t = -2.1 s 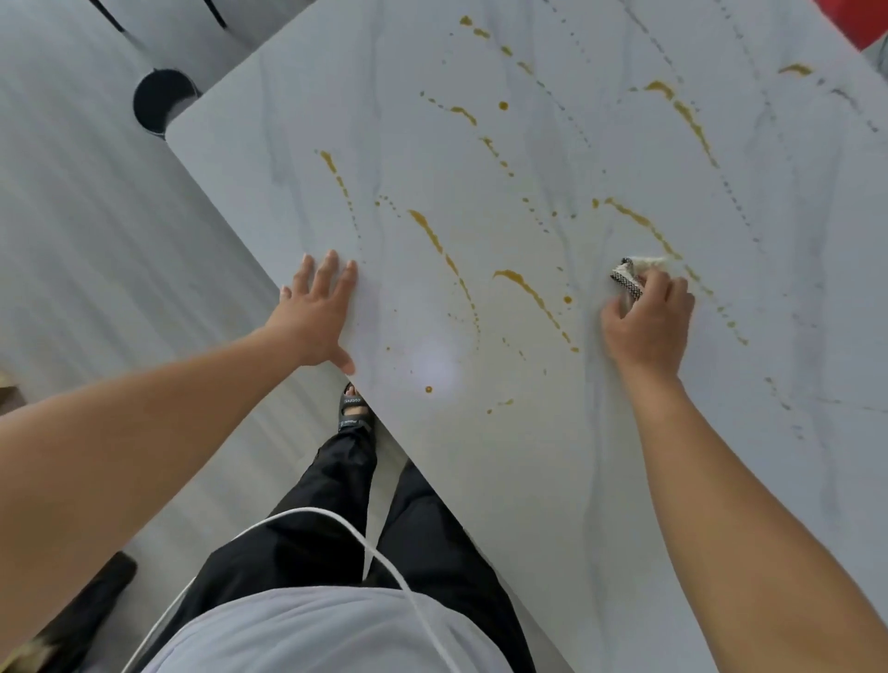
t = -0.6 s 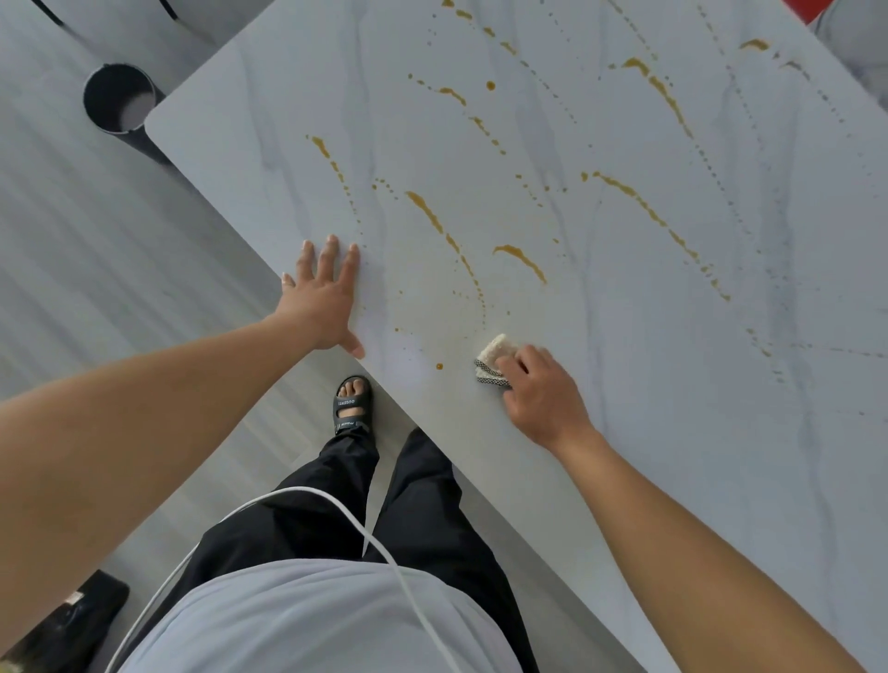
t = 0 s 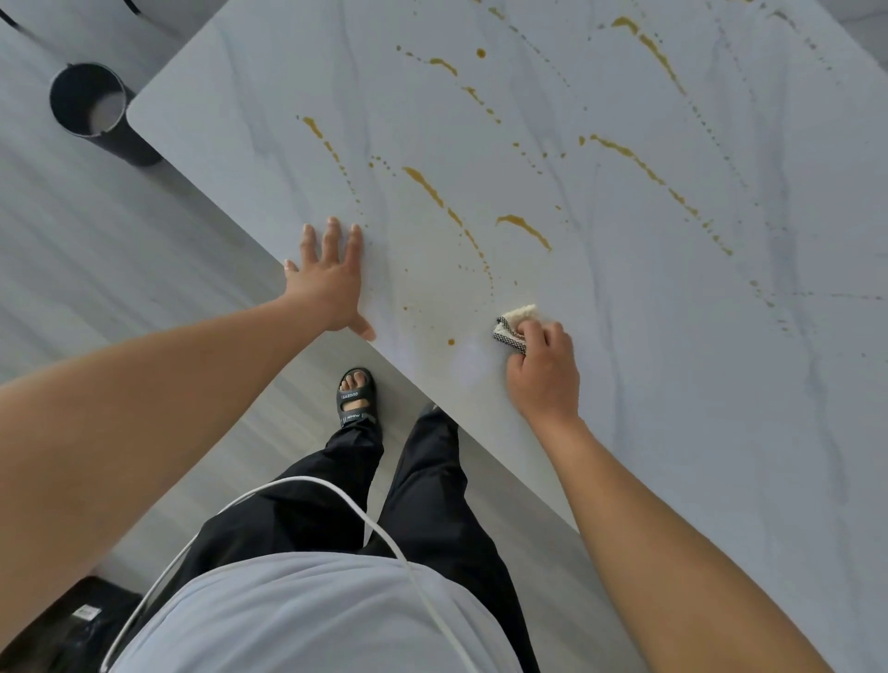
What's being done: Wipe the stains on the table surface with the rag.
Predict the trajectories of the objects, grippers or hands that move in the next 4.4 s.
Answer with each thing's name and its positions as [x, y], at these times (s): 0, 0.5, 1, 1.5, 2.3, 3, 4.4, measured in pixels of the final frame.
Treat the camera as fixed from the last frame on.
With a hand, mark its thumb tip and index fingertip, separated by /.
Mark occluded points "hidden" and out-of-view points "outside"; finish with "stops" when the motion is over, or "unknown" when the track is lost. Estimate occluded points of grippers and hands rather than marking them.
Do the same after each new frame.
folded cream rag with dark trim: [515, 327] [498, 329] [420, 394] [554, 345] [533, 248] [510, 265] [417, 341]
left hand: [375, 339]/[349, 224] [374, 340]/[349, 224] [373, 339]/[349, 226] [334, 308]/[310, 196] stops
right hand: [526, 357]/[521, 337] [506, 361]/[501, 339] [427, 421]/[417, 399] [550, 348]/[553, 330] [550, 282]/[546, 261] [529, 288]/[522, 275] [437, 363]/[426, 346]

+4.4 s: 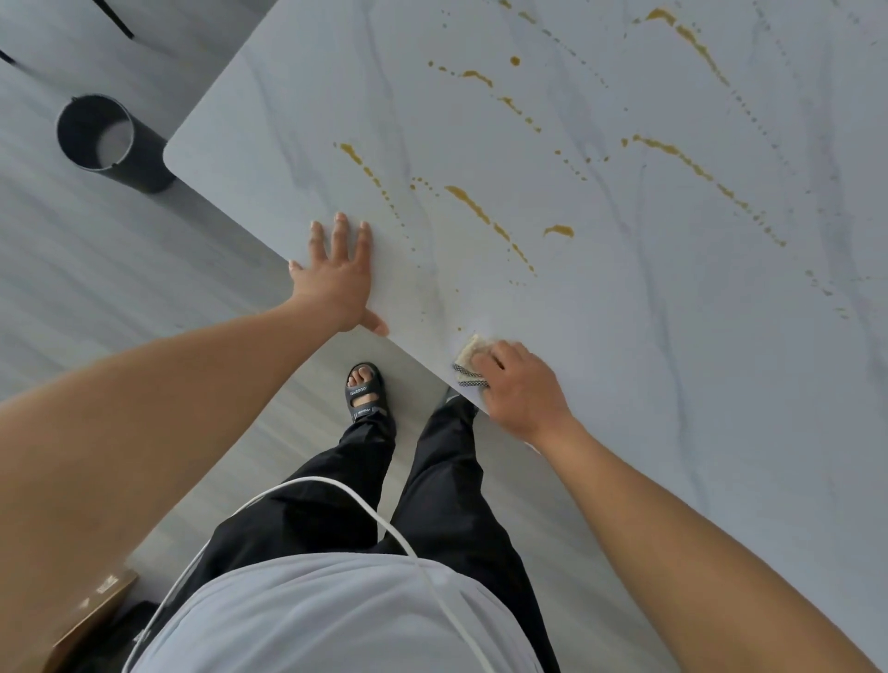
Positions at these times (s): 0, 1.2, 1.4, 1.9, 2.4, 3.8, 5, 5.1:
folded cream rag with dark trim: [473, 361] [591, 332] [639, 248] [594, 184] [549, 242] [478, 282] [413, 357] [406, 363]
left hand: [388, 335]/[358, 222] [356, 310]/[342, 200] [358, 310]/[341, 202] [358, 306]/[337, 197] [359, 308]/[340, 196] [355, 313]/[339, 201] stops
right hand: [495, 382]/[483, 366] [586, 334]/[597, 308] [641, 244]/[644, 231] [606, 213]/[600, 190] [572, 261]/[561, 246] [495, 308]/[491, 291] [435, 382]/[426, 359] [427, 386]/[418, 367]

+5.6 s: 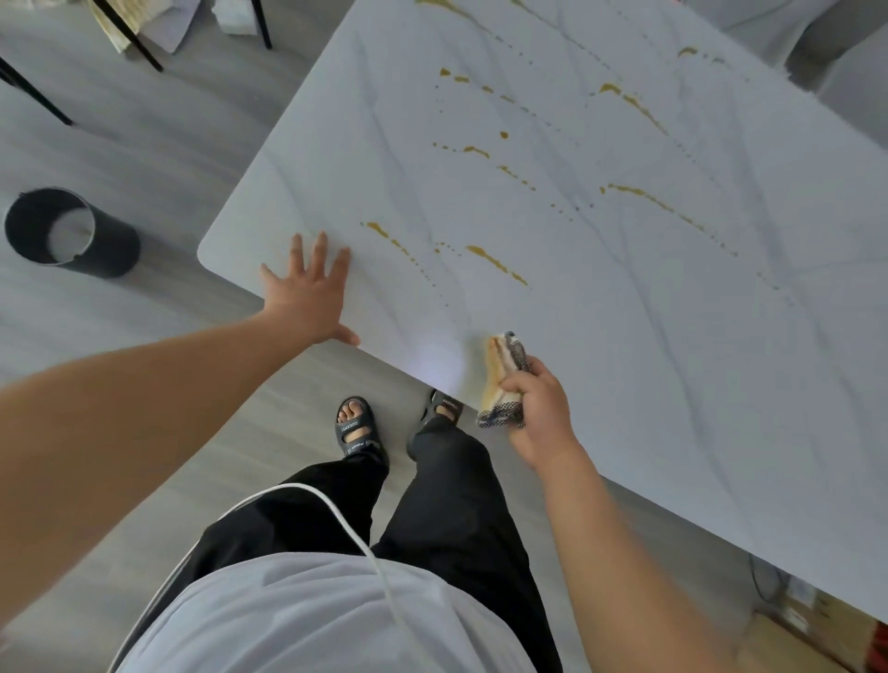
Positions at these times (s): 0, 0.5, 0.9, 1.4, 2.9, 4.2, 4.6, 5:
folded cream rag with dark trim: [502, 379] [577, 219] [534, 237] [516, 266] [456, 315] [438, 383] [545, 268] [521, 192]
left hand: [363, 342]/[342, 245] [350, 339]/[333, 240] [350, 337]/[333, 238] [347, 338]/[332, 239] [337, 327]/[340, 238] [333, 327]/[336, 239] [309, 316]/[315, 211] [314, 313]/[316, 206]
right hand: [501, 391]/[499, 364] [586, 229]/[575, 216] [549, 260]/[542, 241] [529, 288]/[522, 272] [477, 332]/[468, 320] [446, 390]/[431, 362] [542, 273]/[549, 251] [536, 212]/[516, 191]

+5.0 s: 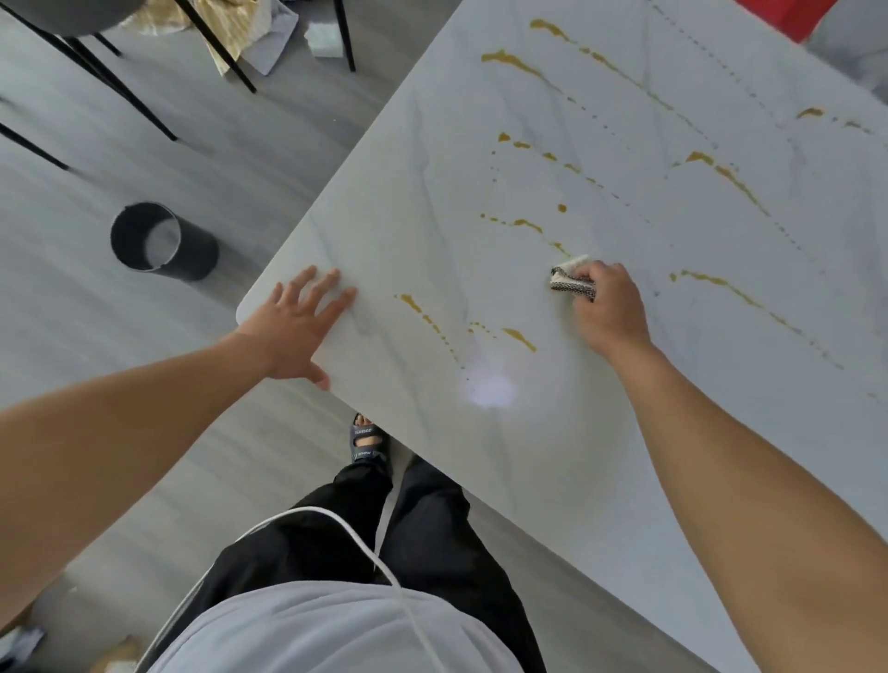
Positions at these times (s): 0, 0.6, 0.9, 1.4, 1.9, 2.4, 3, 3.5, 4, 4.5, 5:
folded cream rag with dark trim: [572, 278] [531, 306] [476, 354] [487, 342] [448, 371] [415, 411] [415, 419] [545, 284] [500, 260] [450, 301] [388, 349]
left hand: [335, 387]/[350, 279] [337, 385]/[350, 274] [335, 385]/[349, 276] [330, 385]/[348, 281] [330, 385]/[348, 282] [330, 387]/[348, 283] [326, 388]/[347, 283] [295, 358]/[342, 262] stops
right hand: [587, 302]/[567, 275] [540, 336]/[533, 310] [489, 378]/[483, 357] [497, 372]/[492, 350] [461, 395]/[457, 376] [425, 437]/[420, 415] [404, 430]/[421, 401] [545, 300]/[542, 271] [510, 283]/[506, 259] [462, 326]/[461, 304] [402, 372]/[393, 352]

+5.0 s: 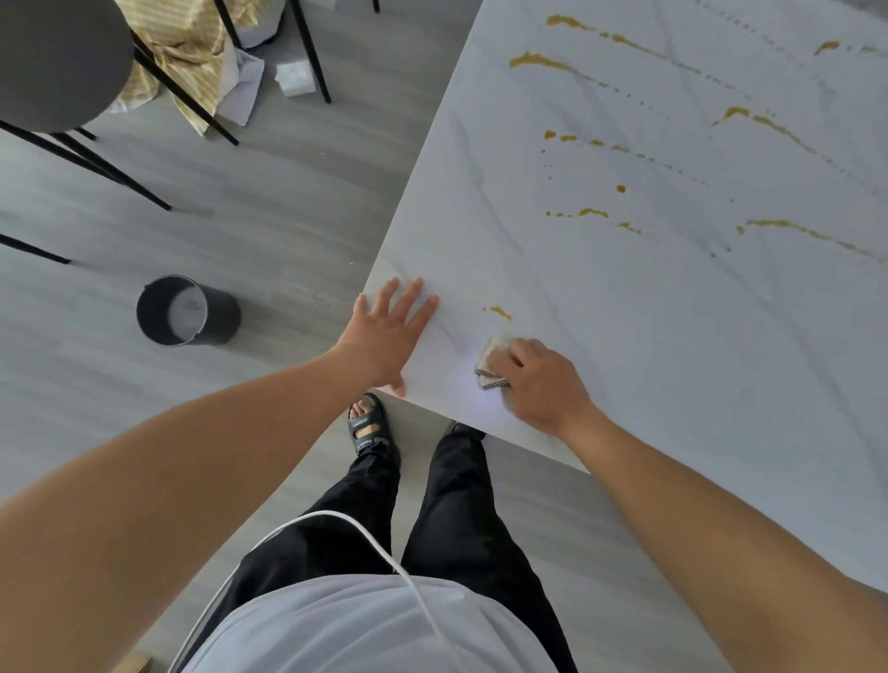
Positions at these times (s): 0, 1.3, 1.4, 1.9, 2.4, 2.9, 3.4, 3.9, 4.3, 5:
folded cream rag with dark trim: [494, 362] [473, 426] [474, 427] [578, 241] [507, 269] [468, 324] [476, 310] [486, 307] [428, 389] [478, 351]
left hand: [401, 391]/[428, 290] [403, 391]/[429, 292] [404, 392]/[429, 293] [390, 390]/[412, 313] [413, 389]/[409, 315] [413, 394]/[411, 316] [414, 393]/[411, 316] [413, 394]/[410, 319] [393, 395]/[399, 330] [380, 404]/[373, 357]
right hand: [515, 380]/[499, 364] [498, 443]/[475, 431] [490, 437]/[466, 426] [590, 252]/[572, 234] [529, 292]/[517, 269] [500, 338]/[479, 320] [496, 335]/[483, 316] [500, 333]/[490, 312] [450, 410]/[437, 394] [476, 360]/[472, 337]

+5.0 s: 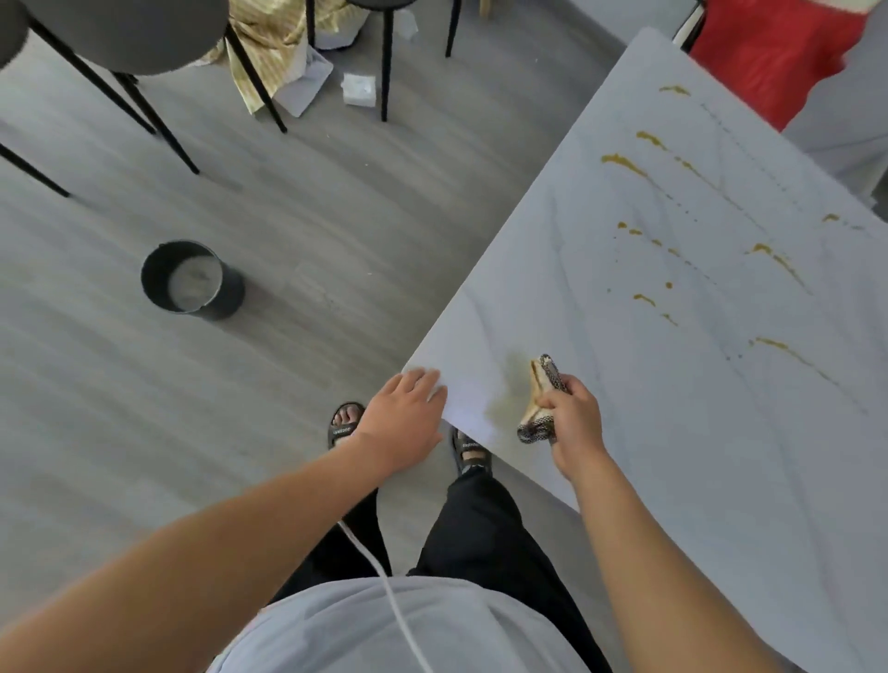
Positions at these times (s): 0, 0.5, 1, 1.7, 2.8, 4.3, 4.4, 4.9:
folded cream rag with dark trim: [542, 398] [578, 265] [505, 318] [476, 343] [466, 355] [424, 359] [435, 337] [404, 371]
left hand: [440, 427]/[438, 381] [540, 472]/[530, 415] [549, 476]/[550, 411] [546, 486]/[543, 416] [544, 489]/[548, 421] [540, 482]/[543, 419] [541, 484]/[543, 417] [530, 481]/[521, 433]
right hand: [540, 406]/[538, 384] [594, 282]/[577, 257] [527, 340]/[506, 314] [502, 365]/[483, 346] [473, 361]/[452, 342] [457, 368]/[426, 354] [462, 352]/[434, 332] [433, 390]/[407, 368]

